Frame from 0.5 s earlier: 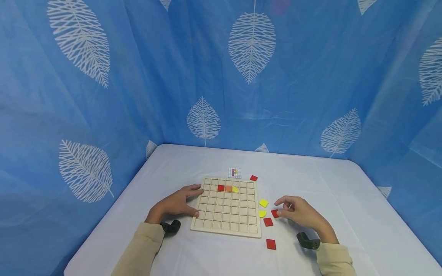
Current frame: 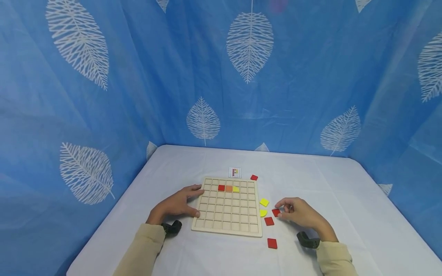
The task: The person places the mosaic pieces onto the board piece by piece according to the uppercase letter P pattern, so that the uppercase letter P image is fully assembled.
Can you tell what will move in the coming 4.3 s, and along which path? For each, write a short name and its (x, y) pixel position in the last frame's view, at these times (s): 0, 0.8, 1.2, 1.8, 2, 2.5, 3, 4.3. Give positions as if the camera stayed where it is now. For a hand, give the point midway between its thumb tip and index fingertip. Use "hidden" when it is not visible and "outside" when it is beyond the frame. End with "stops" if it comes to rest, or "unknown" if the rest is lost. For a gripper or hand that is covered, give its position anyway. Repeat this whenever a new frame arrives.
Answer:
red square tile: (276, 212) (276, 212) (276, 212) (276, 212) (275, 212) (274, 206) (266, 194) (239, 175)
right hand: (278, 214) (278, 215) (278, 216) (278, 215) (278, 214) (275, 209) (268, 198) (240, 178)

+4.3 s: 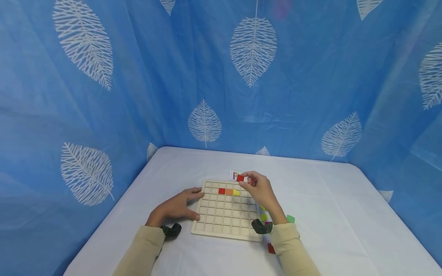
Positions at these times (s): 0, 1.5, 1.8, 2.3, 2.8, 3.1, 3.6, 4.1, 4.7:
red square tile: (240, 178) (222, 191) (221, 193) (221, 195) stops
right hand: (241, 181) (222, 192) (222, 195) (222, 196) stops

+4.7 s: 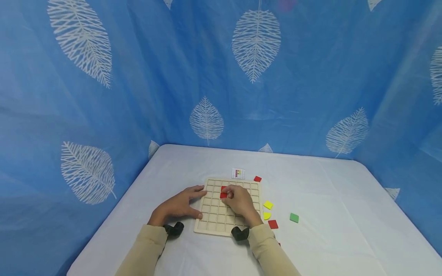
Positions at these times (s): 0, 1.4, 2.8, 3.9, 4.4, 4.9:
right hand: (223, 197) (232, 181) (276, 198) (274, 218) (273, 223) (272, 226)

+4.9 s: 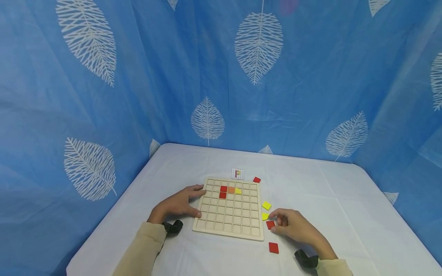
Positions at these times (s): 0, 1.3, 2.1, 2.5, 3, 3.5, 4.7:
red square tile: (271, 225) (271, 226) (268, 211) (258, 201) (245, 193) (234, 184) (222, 194)
right hand: (271, 227) (271, 230) (270, 215) (259, 205) (245, 197) (234, 187) (222, 196)

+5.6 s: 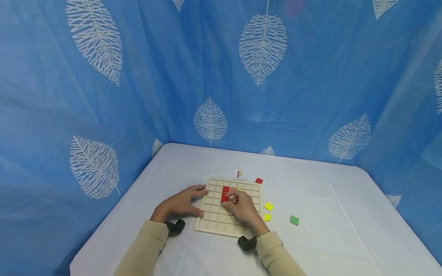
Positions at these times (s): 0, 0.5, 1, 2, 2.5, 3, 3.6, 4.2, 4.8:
right hand: (225, 201) (225, 203) (225, 203) (225, 203) (225, 204) (225, 203) (231, 198) (256, 200) (274, 215)

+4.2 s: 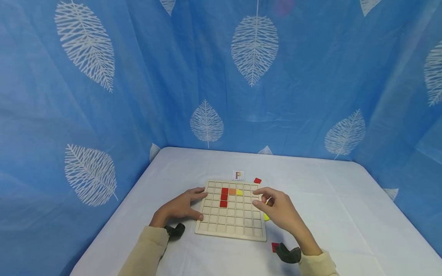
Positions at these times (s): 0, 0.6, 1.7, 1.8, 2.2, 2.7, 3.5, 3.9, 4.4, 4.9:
red square tile: (275, 248) (275, 248) (275, 248) (275, 248) (275, 248) (275, 247) (275, 246) (276, 246) (277, 236) (272, 216)
right hand: (254, 200) (272, 214) (277, 243) (277, 244) (276, 247) (276, 251) (276, 251) (276, 250) (278, 240) (273, 219)

